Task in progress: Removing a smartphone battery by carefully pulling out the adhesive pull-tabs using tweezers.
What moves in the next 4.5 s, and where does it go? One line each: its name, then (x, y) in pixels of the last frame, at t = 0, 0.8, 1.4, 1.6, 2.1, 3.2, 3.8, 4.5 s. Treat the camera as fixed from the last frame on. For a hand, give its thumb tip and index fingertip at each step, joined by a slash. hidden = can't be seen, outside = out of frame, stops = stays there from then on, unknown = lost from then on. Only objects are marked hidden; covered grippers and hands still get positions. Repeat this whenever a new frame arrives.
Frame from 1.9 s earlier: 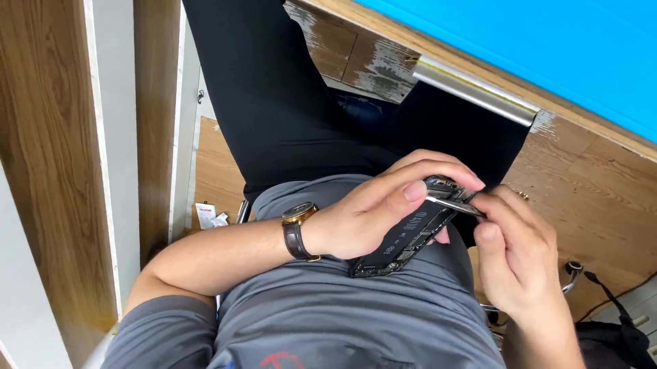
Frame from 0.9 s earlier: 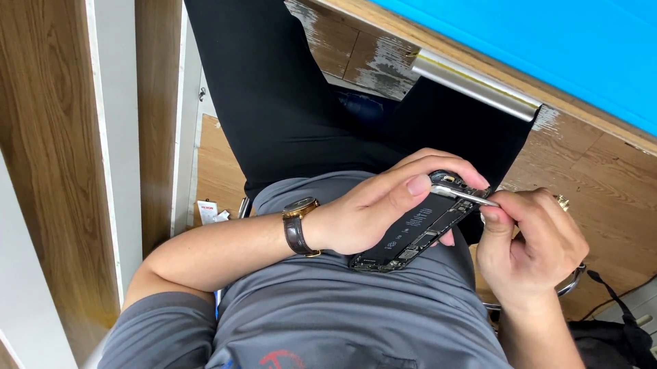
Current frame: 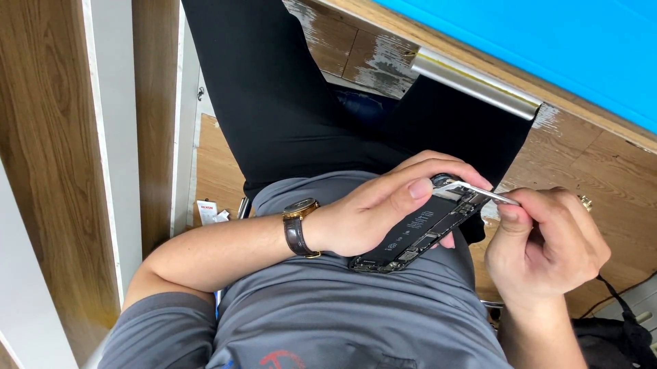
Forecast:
metal tweezers: (489, 194) (472, 216) (471, 205) (456, 201) (457, 197) (458, 198) (463, 197) (472, 195)
white adhesive pull-tab: (447, 187) (435, 206) (432, 197) (427, 191) (430, 182) (430, 186) (435, 186) (444, 182)
left hand: (426, 185)/(480, 186) (428, 199)/(493, 195) (421, 190)/(485, 184) (420, 186)/(479, 175) (417, 182)/(472, 173) (423, 181)/(473, 177) (421, 185)/(474, 180) (425, 187)/(476, 181)
right hand: (511, 200)/(506, 204) (502, 220)/(502, 224) (498, 208)/(490, 204) (478, 207)/(474, 206) (473, 209)/(466, 207) (470, 203)/(472, 206) (479, 207)/(478, 206) (489, 207)/(488, 206)

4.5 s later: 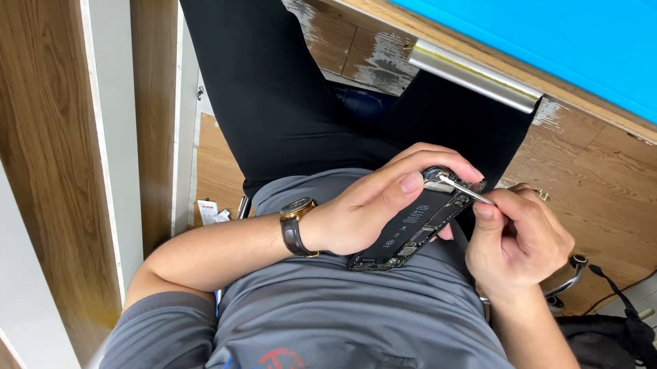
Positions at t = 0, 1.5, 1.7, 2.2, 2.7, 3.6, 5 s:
opened black smartphone: (415, 219) (413, 216) (413, 218) (412, 215) (415, 217) (412, 220) (400, 219)
metal tweezers: (468, 191) (461, 193) (463, 194) (450, 190) (454, 196) (447, 203) hidden
white adhesive pull-tab: (440, 178) (429, 181) (431, 181) (423, 177) (426, 181) (430, 187) hidden
left hand: (417, 182)/(471, 176) (417, 177)/(467, 172) (418, 177)/(468, 173) (415, 172)/(464, 164) (418, 174)/(469, 171) (419, 173)/(474, 167) (420, 168)/(465, 154)
right hand: (485, 202)/(484, 202) (482, 203)/(486, 197) (483, 203)/(489, 197) (476, 192)/(470, 198) (463, 198)/(479, 202) (434, 207)/(455, 191) (437, 181)/(443, 175)

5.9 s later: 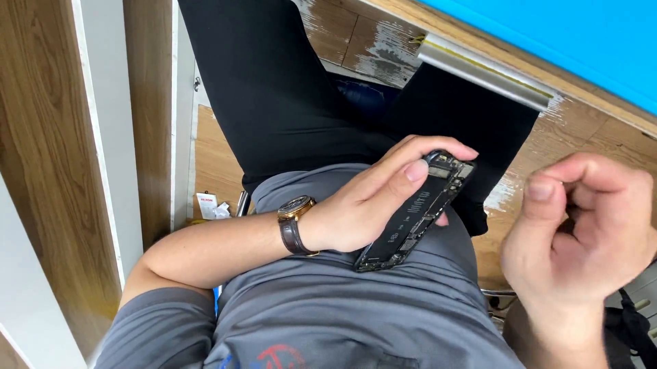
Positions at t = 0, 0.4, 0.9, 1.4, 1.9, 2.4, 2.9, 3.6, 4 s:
opened black smartphone: (415, 212) (439, 255) (439, 273) (436, 280) (438, 281) (440, 200) (439, 222) (406, 186) (403, 176)
metal tweezers: hidden hidden hidden (466, 339) (470, 350) (512, 268) (505, 343) (542, 305) (562, 285)
black phone battery: (411, 214) hidden hidden hidden hidden hidden (408, 282) (401, 301) (443, 274)
white adhesive pull-tab: hidden (584, 218) (516, 290) (454, 356) (463, 363) (515, 290) (505, 361) hidden hidden
left hand: (422, 167)/(467, 155) (404, 243)/(501, 243) (390, 276)/(491, 267) (396, 322)/(488, 286) (400, 318)/(487, 285) (419, 192)/(487, 172) (402, 227)/(493, 203) (369, 153)/(460, 131) (367, 132)/(452, 120)
right hand: (545, 173)/(558, 173) (581, 232)/(545, 230) (527, 326)/(517, 304) (486, 292)/(465, 303) (469, 290)/(478, 322) (474, 218)/(465, 218) (429, 310)/(425, 295) (420, 322)/(442, 322) (452, 315)/(478, 324)

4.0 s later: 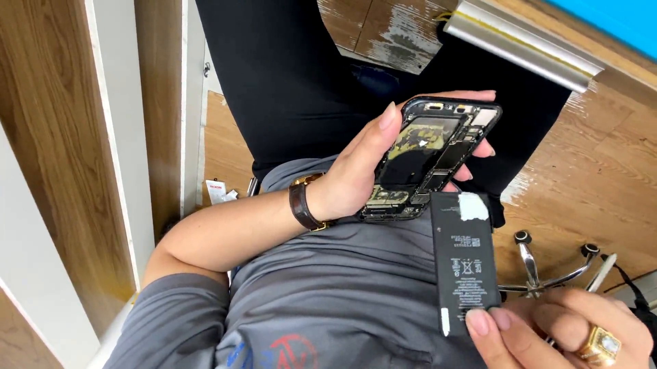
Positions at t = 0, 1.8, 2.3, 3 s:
metal tweezers: (597, 279) outside hidden hidden

